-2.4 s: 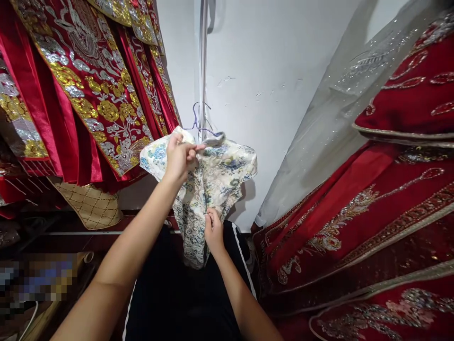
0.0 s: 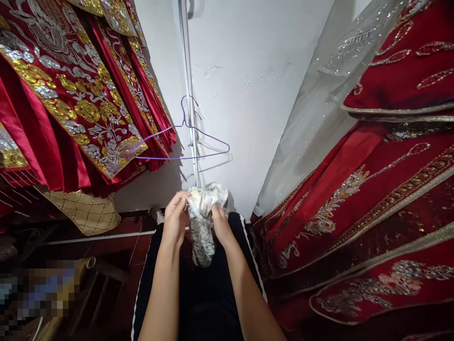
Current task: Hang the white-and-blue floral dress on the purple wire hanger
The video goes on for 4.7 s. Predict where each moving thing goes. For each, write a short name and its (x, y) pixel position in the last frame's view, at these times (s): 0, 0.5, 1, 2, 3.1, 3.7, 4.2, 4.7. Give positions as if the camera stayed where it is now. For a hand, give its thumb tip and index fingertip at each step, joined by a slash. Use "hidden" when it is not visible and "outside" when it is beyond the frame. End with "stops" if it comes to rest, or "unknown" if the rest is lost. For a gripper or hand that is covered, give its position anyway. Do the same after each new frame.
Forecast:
white-and-blue floral dress: (203, 218) (203, 238) (189, 207) (194, 187) (195, 187) (193, 197) (166, 242) (195, 192)
purple wire hanger: (184, 141) (184, 141) (184, 141) (188, 133) (185, 126) (149, 135) (186, 157) (216, 129)
left hand: (187, 197)/(191, 195) (197, 218)/(195, 234) (178, 186)/(169, 195) (152, 149)/(157, 146) (149, 146)/(150, 151) (154, 146)/(154, 152) (205, 149)/(211, 151) (157, 186)/(174, 184)
right hand: (210, 201)/(201, 209) (211, 195)/(209, 182) (207, 154)/(206, 160) (229, 144)/(231, 130) (236, 141)/(224, 147) (215, 129)/(204, 147) (201, 183)/(209, 153) (228, 154)/(235, 132)

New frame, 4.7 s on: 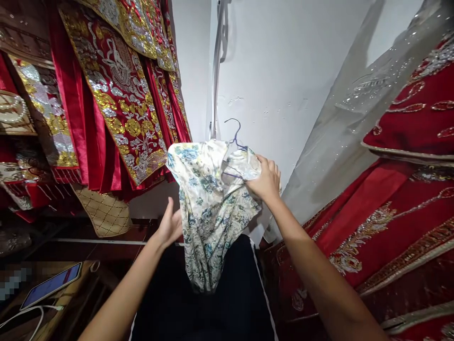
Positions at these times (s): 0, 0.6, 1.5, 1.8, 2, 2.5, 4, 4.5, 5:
white-and-blue floral dress: (208, 208) (207, 207) (208, 206) (211, 202) (210, 202) (210, 200) (211, 203) (204, 202) (209, 230)
purple wire hanger: (235, 152) (213, 161) stops
left hand: (175, 198)/(190, 198) (192, 222)/(187, 221) (194, 224)/(190, 219) (207, 235)/(204, 225) (213, 235)/(214, 234) (217, 242)/(216, 249) (156, 150)/(158, 159) (151, 164)/(156, 170) (197, 206)/(199, 207)
right hand: (244, 175)/(252, 155) (225, 206)/(227, 200) (216, 227)/(220, 236) (212, 234)/(213, 243) (212, 234)/(209, 241) (224, 166)/(224, 171) (211, 207)/(210, 216) (207, 221)/(206, 230) (217, 228)/(212, 236)

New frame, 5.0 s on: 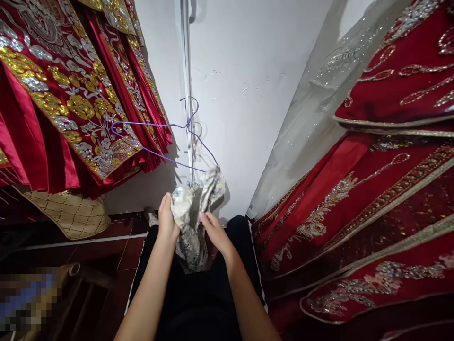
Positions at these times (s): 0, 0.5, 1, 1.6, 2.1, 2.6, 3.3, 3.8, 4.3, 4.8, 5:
white-and-blue floral dress: (193, 218) (204, 238) (186, 211) (194, 197) (199, 197) (201, 187) (158, 246) (182, 205) (194, 189) (196, 191) (199, 203)
purple wire hanger: (177, 145) (177, 145) (177, 145) (199, 143) (192, 137) (195, 119) (162, 176) (165, 146) (178, 137) (186, 139) (194, 162)
left hand: (179, 195)/(181, 196) (202, 217)/(204, 224) (157, 196)/(149, 202) (159, 150)/(169, 143) (154, 144)/(148, 147) (150, 137)/(152, 131) (174, 193)/(178, 191) (146, 162)/(149, 156) (192, 196)/(191, 202) (193, 197)/(193, 197) (201, 212)/(201, 214)
right hand: (201, 215)/(197, 223) (205, 215)/(205, 214) (208, 167)/(207, 171) (234, 162)/(236, 143) unknown

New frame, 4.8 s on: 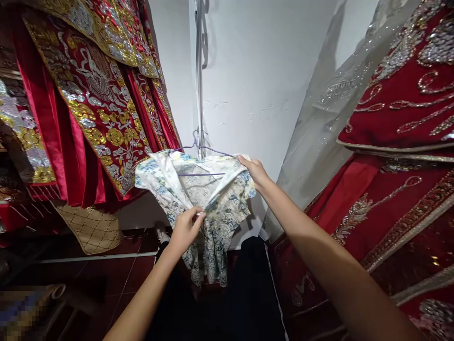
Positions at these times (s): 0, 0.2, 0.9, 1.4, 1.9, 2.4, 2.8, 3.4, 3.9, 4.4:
white-and-blue floral dress: (207, 208) (210, 221) (203, 228) (203, 216) (201, 217) (205, 222) (201, 226) (205, 225) (214, 218) (202, 234)
purple wire hanger: (199, 161) (205, 180) (203, 186) (200, 173) (200, 173) (200, 173) (200, 173) (200, 173) (205, 184) (206, 181)
left hand: (205, 215)/(204, 214) (212, 230)/(212, 233) (213, 250)/(216, 247) (218, 255)/(209, 255) (213, 256)/(202, 257) (201, 184)/(186, 186) (205, 196)/(193, 200) (202, 202)/(192, 208) (193, 187)/(180, 178) (170, 208)/(172, 209)
right hand: (235, 157)/(236, 162) (246, 172)/(247, 177) (240, 184)/(236, 187) (202, 198)/(196, 187) (207, 259)/(205, 256) (208, 245)/(213, 252) (211, 201)/(207, 186) (203, 193)/(203, 197) (273, 185)/(271, 192) (257, 224)/(254, 222)

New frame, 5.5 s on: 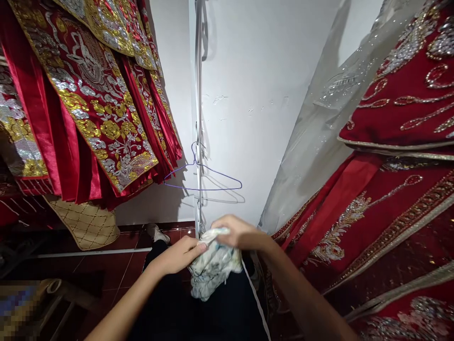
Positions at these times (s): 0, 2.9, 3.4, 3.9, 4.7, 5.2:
white-and-blue floral dress: (213, 263) (198, 228) (204, 229) (197, 207) (193, 207) (199, 209)
purple wire hanger: (200, 177) (195, 175) (181, 179) (208, 149) (206, 160) (206, 160)
left hand: (202, 243)/(198, 253) (179, 203)/(182, 196) (227, 188)/(219, 182) (180, 203)/(160, 193) (182, 235)/(185, 229) (197, 241)/(199, 229)
right hand: (220, 237)/(214, 237) (224, 189)/(222, 181) (237, 198)/(227, 196) (251, 164)/(247, 159) (200, 218)/(201, 223) (213, 217)/(211, 222)

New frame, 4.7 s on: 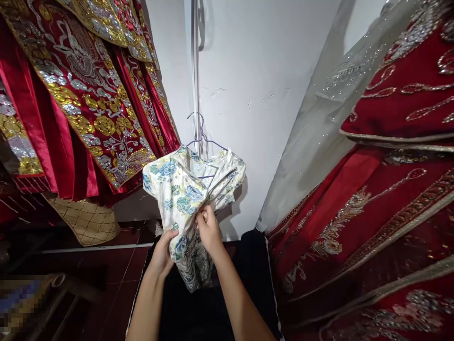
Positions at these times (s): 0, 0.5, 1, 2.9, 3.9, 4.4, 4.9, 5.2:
white-and-blue floral dress: (192, 204) (198, 206) (197, 210) (191, 197) (194, 248) (202, 228) (195, 233) (199, 222)
left hand: (180, 231)/(183, 226) (195, 238)/(198, 225) (174, 221)/(165, 216) (145, 190)/(146, 192) (191, 197)/(192, 194) (181, 231)/(183, 231) (159, 243)/(159, 246) (152, 198)/(162, 197)
right hand: (199, 215)/(200, 220) (212, 214)/(210, 219) (219, 220)/(219, 231) (200, 209)/(199, 215) (192, 219)/(190, 215) (215, 162)/(214, 162) unknown

